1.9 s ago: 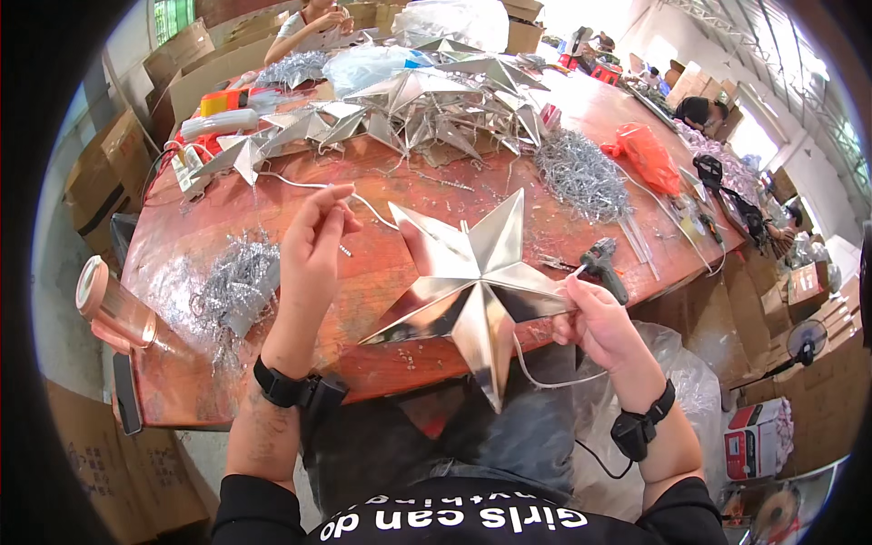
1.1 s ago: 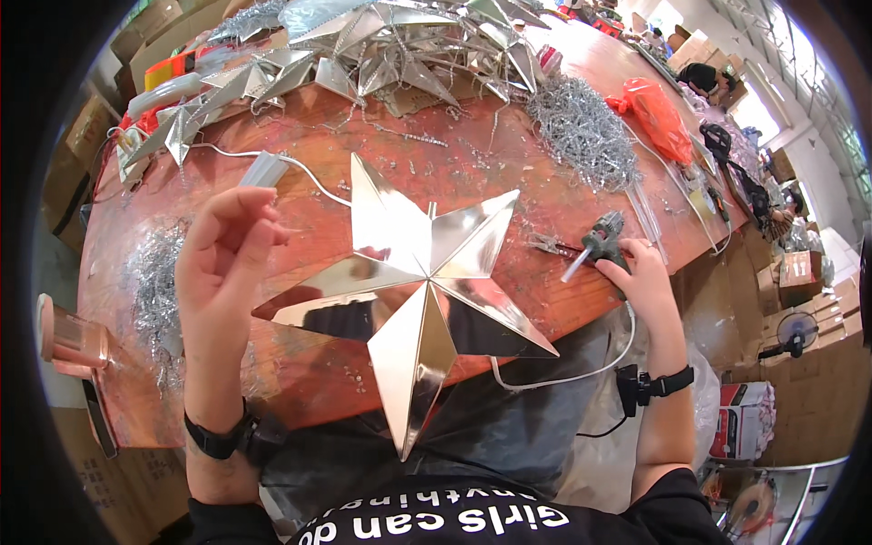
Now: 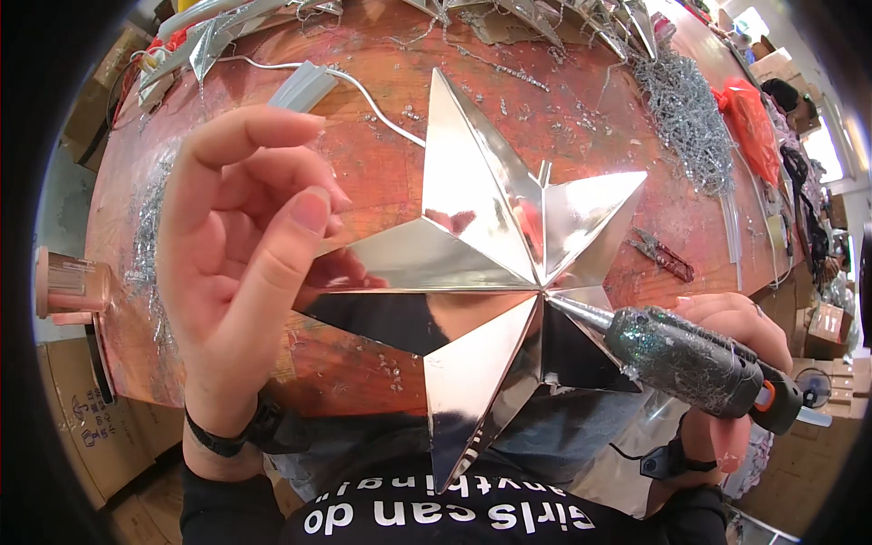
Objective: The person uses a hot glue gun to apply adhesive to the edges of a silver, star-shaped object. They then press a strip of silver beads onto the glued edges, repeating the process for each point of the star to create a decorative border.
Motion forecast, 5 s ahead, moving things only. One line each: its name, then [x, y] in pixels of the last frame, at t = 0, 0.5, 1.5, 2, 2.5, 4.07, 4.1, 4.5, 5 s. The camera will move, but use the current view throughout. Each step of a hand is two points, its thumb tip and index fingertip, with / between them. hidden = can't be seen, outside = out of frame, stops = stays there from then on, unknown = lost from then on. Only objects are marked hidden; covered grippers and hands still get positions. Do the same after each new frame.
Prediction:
dark green hot glue gun: [688, 362] [672, 370] [633, 447] [603, 503] [580, 513] [710, 256] stops
left hand: [299, 183]/[303, 116] [308, 195]/[308, 124] [329, 216]/[332, 120] [334, 208]/[339, 116] [338, 203]/[359, 124] [160, 354]/[146, 329] [154, 346]/[137, 320] [175, 285]/[165, 276] unknown
right hand: [702, 514]/[694, 340] [687, 512]/[689, 342] [632, 544]/[671, 399] [629, 462]/[637, 451] [609, 502]/[626, 463] [469, 502]/[468, 486] [461, 494]/[451, 489] [456, 482]/[472, 443] outside/[520, 535]

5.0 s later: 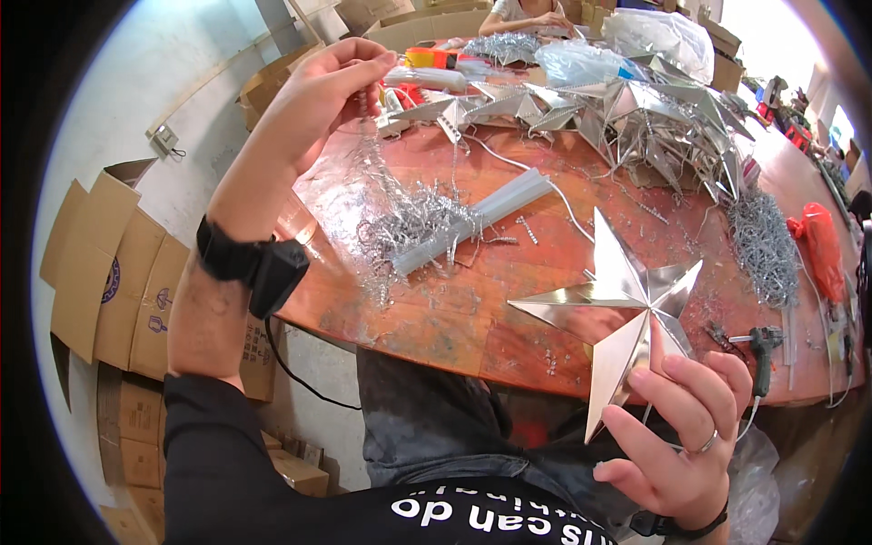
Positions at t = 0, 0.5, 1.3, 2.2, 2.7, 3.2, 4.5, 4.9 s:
large silver star: [646, 308] [646, 308] [646, 308] [646, 308] [646, 308] [646, 308] [633, 312] [628, 312]
silver bead strip: [373, 150] [456, 218] [648, 405] [674, 370] [678, 370] [678, 367] [661, 363] [657, 364]
left hand: [387, 61]/[390, 67] [396, 98]/[390, 105] [603, 365]/[625, 355] [631, 312]/[646, 280] [632, 319]/[649, 294] [647, 308]/[650, 288] [634, 377]/[626, 304] [632, 372]/[632, 303]
right hand: [594, 475]/[625, 422] [589, 471]/[619, 411] [684, 446]/[672, 457] [716, 434]/[717, 445] [721, 433]/[721, 440] [720, 429]/[723, 439] [703, 410]/[707, 426] [697, 411]/[701, 423]

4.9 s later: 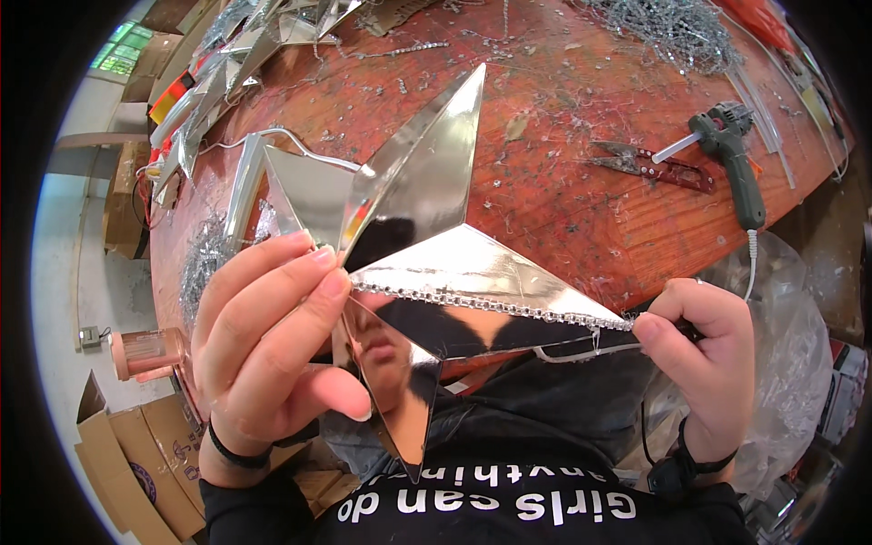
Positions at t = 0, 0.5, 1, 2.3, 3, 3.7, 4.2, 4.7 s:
large silver star: [365, 272] [359, 272] [354, 278] [395, 309] stops
dark green hot glue gun: [730, 150] [730, 150] [730, 150] [611, 376] [587, 339] [542, 475] [526, 486] [483, 532]
silver bead strip: [493, 307] [495, 294] [477, 288] [455, 262] stops
left hand: [382, 408]/[330, 278] [400, 373]/[342, 280] [402, 381]/[345, 275] [190, 228]/[213, 215] [202, 232]/[223, 235] [202, 234]/[222, 218] [208, 241]/[213, 225] [199, 241]/[209, 227]
right hand: [637, 328]/[654, 341] [641, 391]/[650, 296] [508, 434]/[544, 288] [581, 541]/[660, 309] outside/[638, 283] [567, 531]/[626, 400] [560, 489]/[613, 417] outside/[601, 475]

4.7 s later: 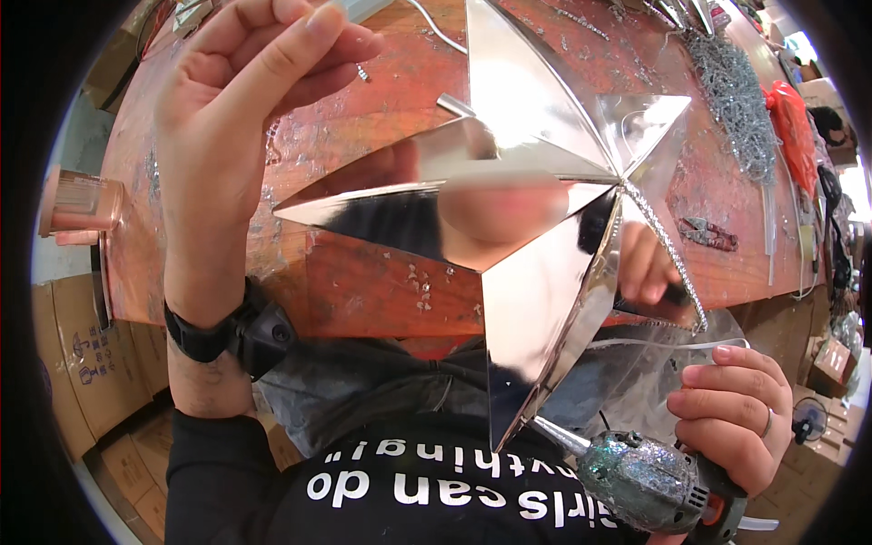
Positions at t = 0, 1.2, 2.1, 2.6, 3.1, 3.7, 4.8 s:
large silver star: [616, 184] [616, 184] [616, 184] [616, 184] [650, 206] [664, 197] [670, 209]
dark green hot glue gun: [647, 482] [773, 306] [748, 231] stops
silver bead strip: [670, 248] [670, 248] [670, 248] [670, 248] [712, 224] hidden hidden
left hand: [289, 27]/[308, 22] [366, 75]/[371, 61] [222, 279]/[209, 272] [144, 265]/[153, 255] [153, 266]/[158, 267] [158, 267]/[146, 247] unknown
right hand: [660, 509]/[695, 429] [778, 337]/[765, 314] [461, 493]/[443, 494] [437, 457]/[422, 440] [637, 375]/[538, 346] [653, 361]/[605, 354] unknown

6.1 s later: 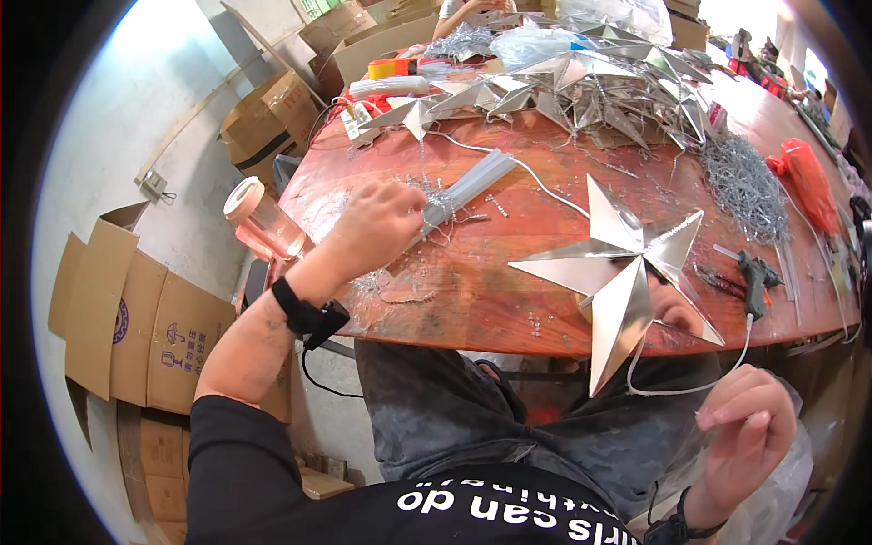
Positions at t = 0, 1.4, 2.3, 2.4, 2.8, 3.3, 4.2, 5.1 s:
silver bead strip: hidden [681, 345] [705, 394] [704, 365] [684, 349] [683, 309] [681, 302] [679, 311]
left hand: [413, 231]/[417, 223] [623, 312]/[620, 302] [674, 377]/[674, 383] [659, 349]/[653, 344] [638, 323]/[629, 308] [629, 264]/[623, 259] [628, 256]/[638, 249] [623, 255]/[633, 246]
right hand: [765, 417]/[723, 417] [722, 386]/[719, 406] [725, 410]/[719, 410] [746, 382]/[731, 395] [726, 388]/[723, 389] [722, 369]/[721, 367] [722, 354]/[722, 360] [723, 374]/[731, 385]

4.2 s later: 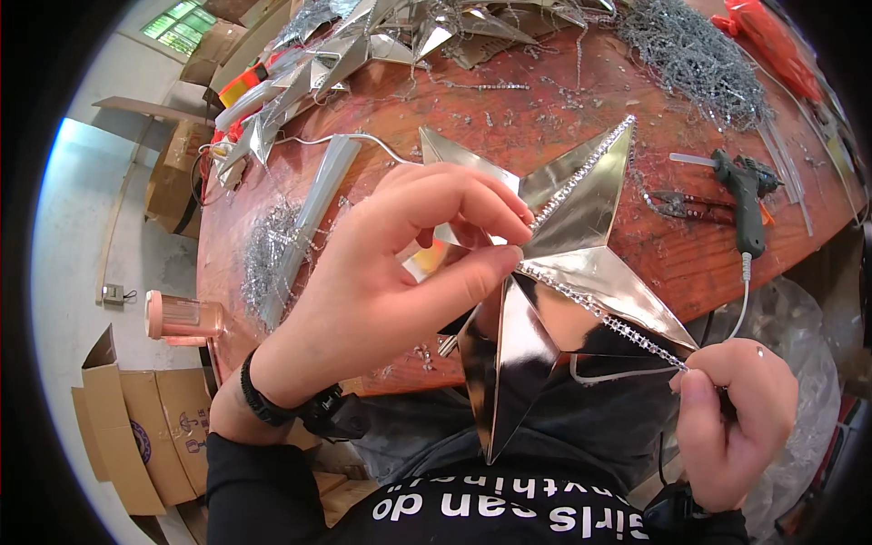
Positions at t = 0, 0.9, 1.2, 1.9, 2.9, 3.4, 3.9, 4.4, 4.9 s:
large silver star: [531, 262] [544, 259] [546, 259] [552, 262] [546, 261] [542, 263] [537, 261] [533, 265] [530, 263]
silver bead strip: [583, 170] [615, 181] [621, 182] [610, 183] [609, 189] [603, 192] [599, 195] [585, 200] [581, 197]
left hand: [489, 258]/[505, 240] [486, 255]/[493, 239] [480, 254]/[493, 238] [480, 252]/[494, 237] [471, 249]/[483, 238] [472, 249]/[487, 236] [473, 248]/[488, 234] [480, 252]/[495, 238] [485, 248]/[496, 237]
right hand: [693, 384]/[694, 392] [707, 374]/[720, 390] [703, 362]/[712, 382] [699, 347]/[683, 279] [646, 377]/[683, 337] [647, 372]/[673, 347] [643, 362]/[662, 326] [623, 355]/[657, 299] [572, 385]/[618, 297]

